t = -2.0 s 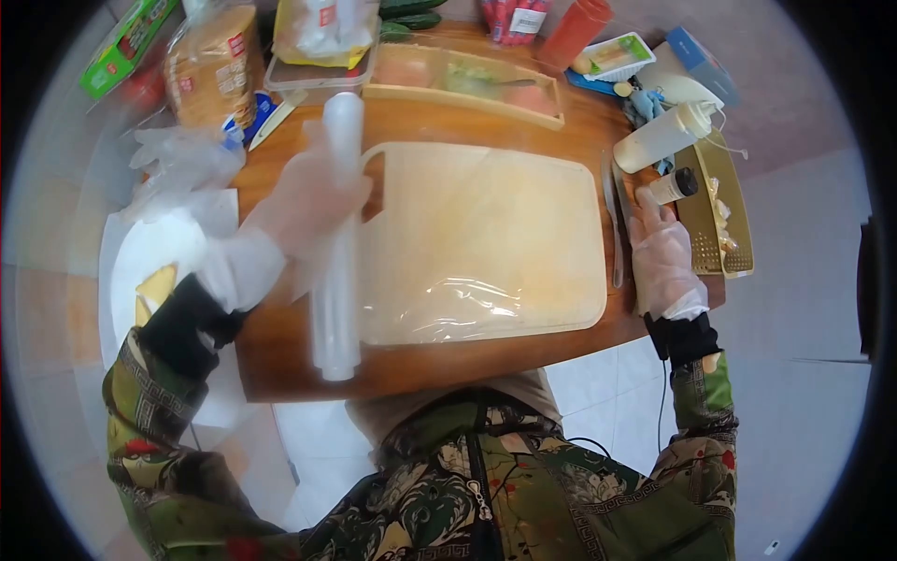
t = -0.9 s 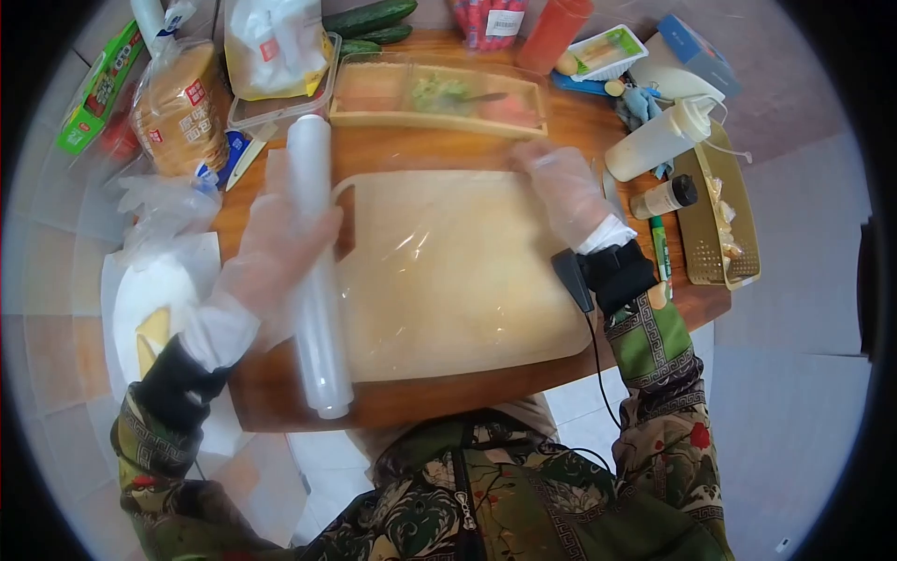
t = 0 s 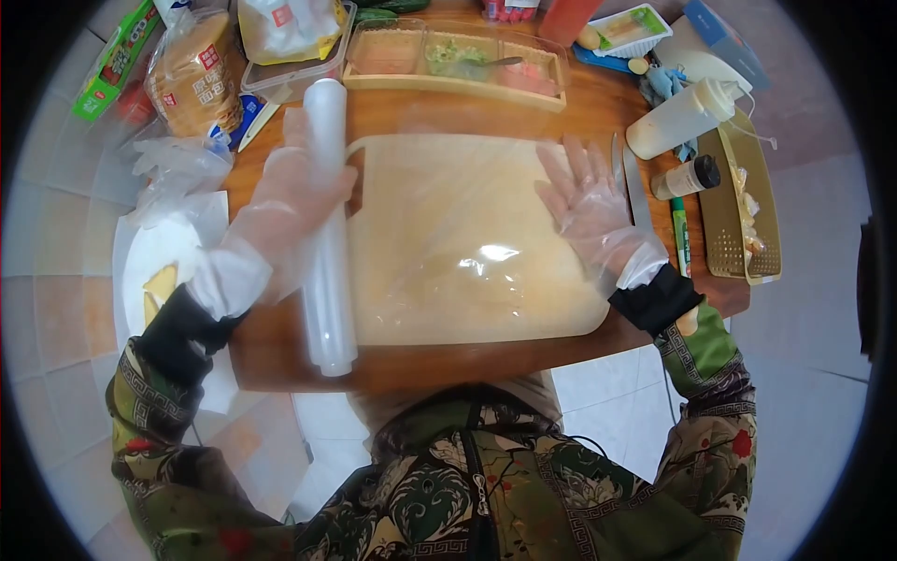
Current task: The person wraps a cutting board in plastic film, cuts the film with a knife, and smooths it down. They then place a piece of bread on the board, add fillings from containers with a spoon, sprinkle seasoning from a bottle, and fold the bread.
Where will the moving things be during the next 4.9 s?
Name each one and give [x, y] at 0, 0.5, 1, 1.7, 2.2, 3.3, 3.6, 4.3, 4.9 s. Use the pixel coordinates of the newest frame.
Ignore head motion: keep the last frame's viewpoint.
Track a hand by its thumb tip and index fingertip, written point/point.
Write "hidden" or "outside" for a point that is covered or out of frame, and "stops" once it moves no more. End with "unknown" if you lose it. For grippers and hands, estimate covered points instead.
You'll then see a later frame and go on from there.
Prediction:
roll of plastic film: [328, 229] [330, 228] [329, 228] [324, 236] [316, 242] [303, 254] stops
clear plastic film sheet: [451, 217] [462, 220] [458, 237] [449, 253] [430, 256] [436, 252] [447, 247] stops
cream plastic cutting board: [476, 238] [484, 242] [486, 263] [478, 268] stops
left hand: [348, 166]/[297, 114] [349, 166]/[306, 109] [345, 164]/[300, 106] [343, 174]/[307, 142] [329, 181]/[280, 126] [367, 201]/[347, 202] [371, 169]/[353, 176] [370, 155]/[376, 150] [346, 163]/[367, 145]
right hand: [543, 195]/[542, 151] [557, 219]/[540, 172] [547, 241]/[538, 171] [535, 352]/[503, 340] [534, 346]/[498, 343] [551, 354]/[519, 354] [551, 356]/[522, 358] [552, 364]/[517, 355] [529, 329]/[507, 320]

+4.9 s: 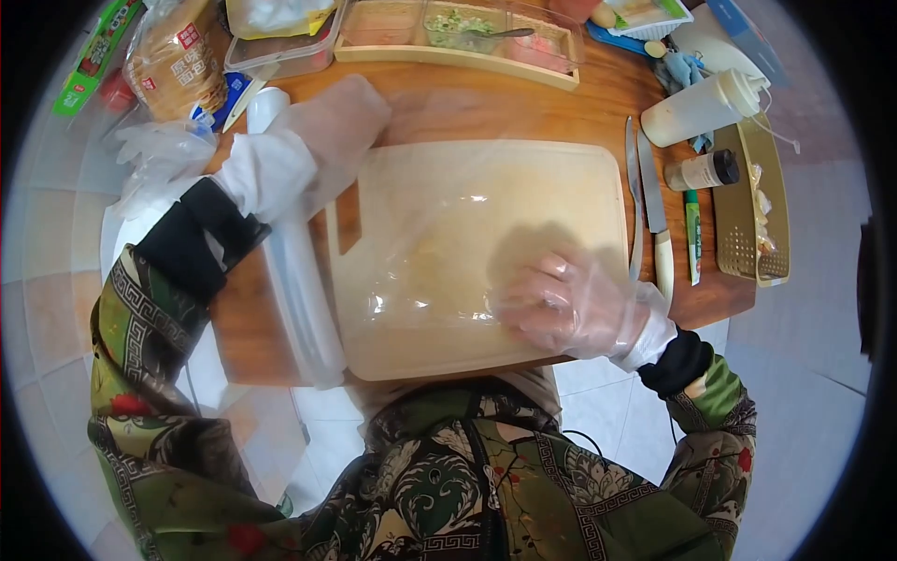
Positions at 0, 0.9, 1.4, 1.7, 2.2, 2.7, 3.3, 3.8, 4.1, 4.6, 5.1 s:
kitchen knife with cream handle: [655, 213] [655, 213] [655, 213] [655, 213] [655, 213] [655, 213] [655, 213] [655, 225] [658, 226] [677, 237] [392, 350]
left hand: [339, 140]/[361, 121] [340, 170]/[359, 147] [331, 171]/[359, 137] [343, 154]/[372, 123] [321, 168]/[350, 124] [322, 164]/[348, 130] [343, 81]/[333, 84] [318, 165]/[316, 159] [296, 204]/[298, 199] [269, 259]/[297, 260] [273, 288]/[303, 284]
right hand: [532, 325]/[509, 315] [534, 326]/[521, 318] [536, 333]/[522, 323] [531, 338]/[514, 327] [530, 338]/[503, 324] [551, 345]/[532, 333] [567, 307]/[557, 301] [665, 224]/[666, 208] [668, 249]/[673, 233] [659, 262]/[679, 232] [435, 393]/[425, 317]

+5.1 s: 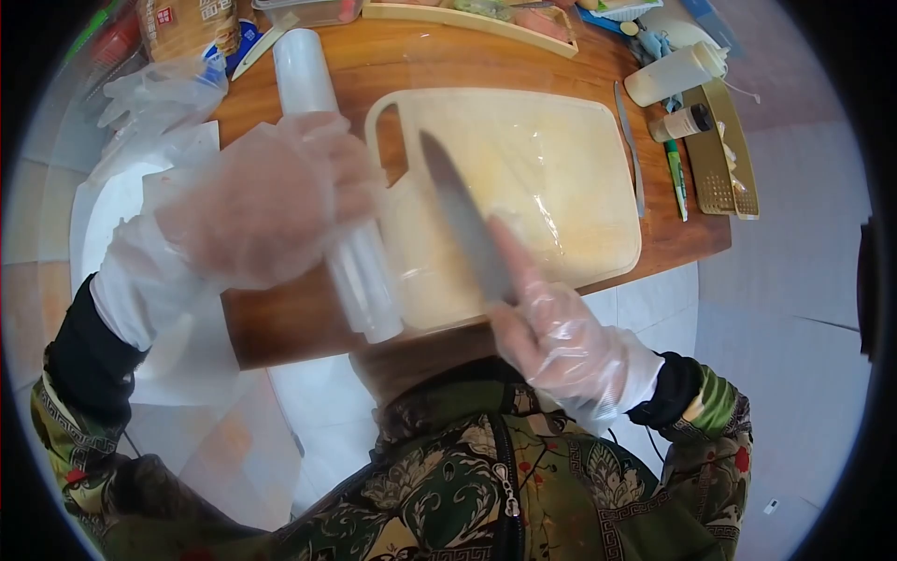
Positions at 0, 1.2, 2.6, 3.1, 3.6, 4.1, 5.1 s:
roll of plastic film: [334, 189] [338, 192] [342, 195] [342, 194] [344, 195] [338, 184] [275, 161]
kitchen knife with cream handle: [484, 259] [426, 271] [433, 271] [448, 297] [472, 313] [662, 207] [657, 135]
left hand: [311, 224]/[357, 209] [317, 227]/[350, 214] [348, 223]/[365, 208] [344, 223]/[372, 208] [350, 223]/[381, 211] [336, 222]/[374, 201] [284, 146]/[248, 96]
right hand: [510, 319]/[497, 233] [491, 305]/[459, 261] [504, 311]/[439, 276] [521, 336]/[465, 296] [535, 360]/[511, 326] [664, 224]/[669, 167] [658, 151]/[655, 134]

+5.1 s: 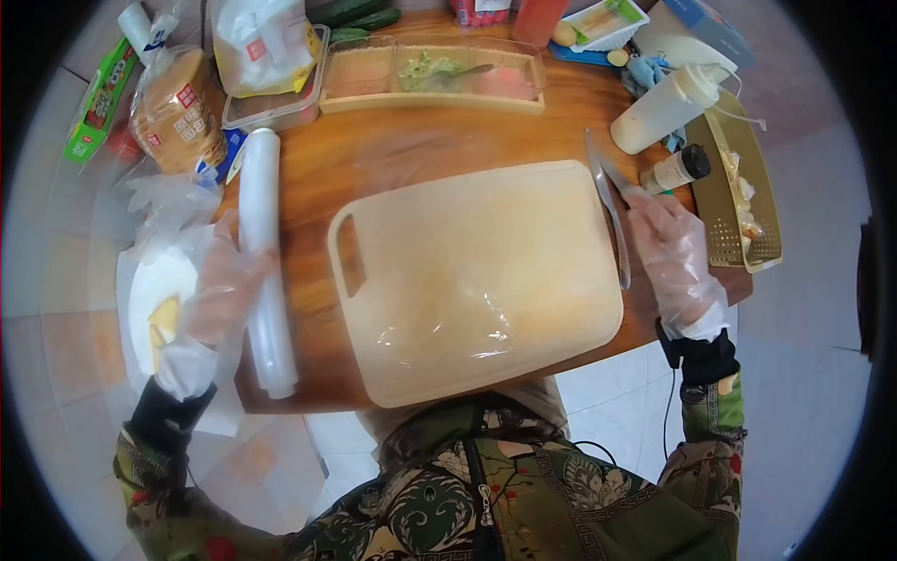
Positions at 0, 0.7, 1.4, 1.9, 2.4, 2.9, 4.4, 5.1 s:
clear plastic film sheet: [442, 252] [458, 253] [452, 248] [446, 244] [451, 243] [454, 251] [463, 249] [471, 248]
left hand: [265, 253]/[236, 206] [442, 345]/[446, 336] [482, 369]/[513, 338] [489, 370]/[511, 338] [489, 373]/[518, 350] [512, 370]/[515, 356] [470, 275]/[451, 270] [424, 195]/[398, 219]
right hand: [636, 215]/[631, 196] [537, 157]/[520, 140] [513, 150]/[488, 146] [504, 137]/[484, 128] [498, 140]/[493, 125] [492, 135]/[482, 124] [552, 131]/[545, 123] [523, 129]/[536, 139]

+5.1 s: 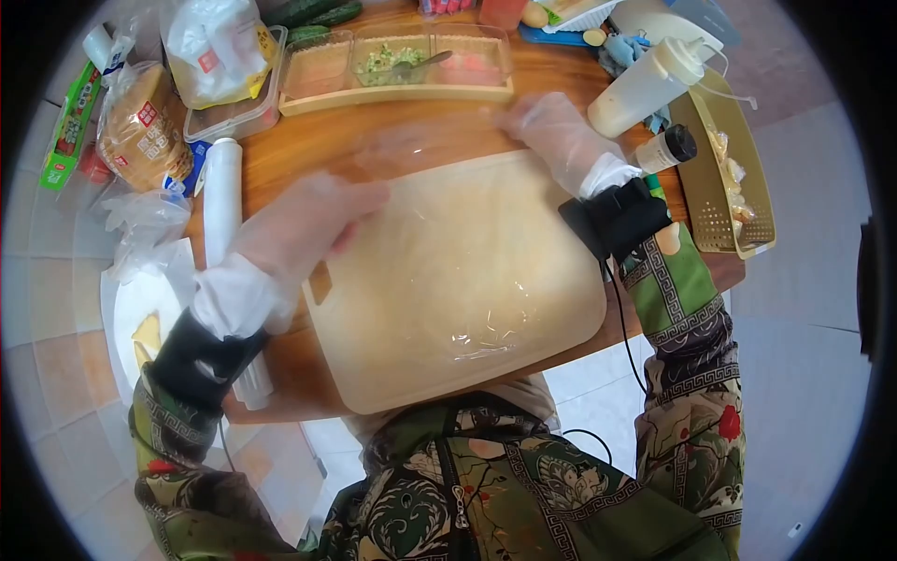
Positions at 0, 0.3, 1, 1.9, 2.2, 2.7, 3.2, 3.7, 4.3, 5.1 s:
left hand: [384, 196]/[359, 223] [376, 205]/[351, 228] [360, 217]/[337, 217] [362, 177]/[337, 210] [323, 159]/[302, 184] [393, 367]/[392, 345] [378, 345]/[376, 327] [376, 328]/[387, 280] [379, 330]/[387, 282] [378, 348]/[390, 279]
right hand: [493, 117]/[508, 127] [495, 120]/[510, 129] [499, 120]/[513, 119] [565, 330]/[560, 326] [541, 310]/[542, 302] [539, 317]/[547, 310] [547, 244]/[549, 239] [500, 183]/[510, 175] [507, 169]/[517, 174] [574, 343]/[570, 338]

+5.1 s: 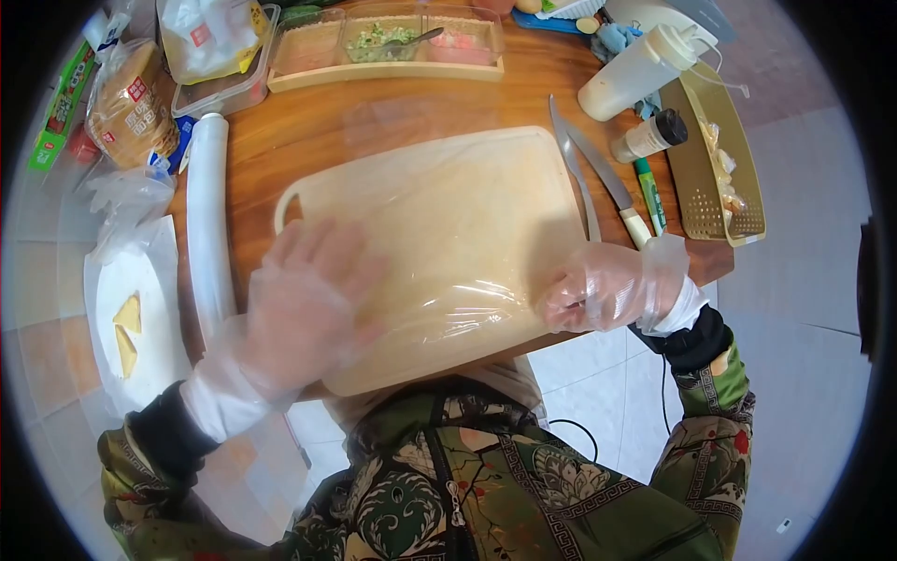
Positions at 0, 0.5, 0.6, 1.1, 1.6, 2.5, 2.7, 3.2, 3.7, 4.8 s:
kitchen knife with cream handle: [615, 188] [615, 188] [615, 188] [615, 188] [617, 188] [619, 188] [640, 189] [605, 192] [542, 211] [438, 272]
left hand: [361, 326]/[373, 253] [372, 369]/[397, 347] [373, 370]/[399, 348] [370, 306]/[388, 265] [353, 147]/[354, 124] [340, 136]/[341, 115] [346, 169]/[357, 150] [346, 345]/[372, 331] [348, 351]/[351, 344] [415, 190]/[415, 187]
right hand: [563, 323]/[559, 318] [550, 326]/[521, 315] [553, 328]/[523, 318] [553, 273]/[533, 260] [527, 133]/[515, 106] [623, 212]/[629, 200] [646, 208]/[648, 194] [618, 212]/[619, 195] [573, 225]/[573, 211] [480, 269]/[470, 266]

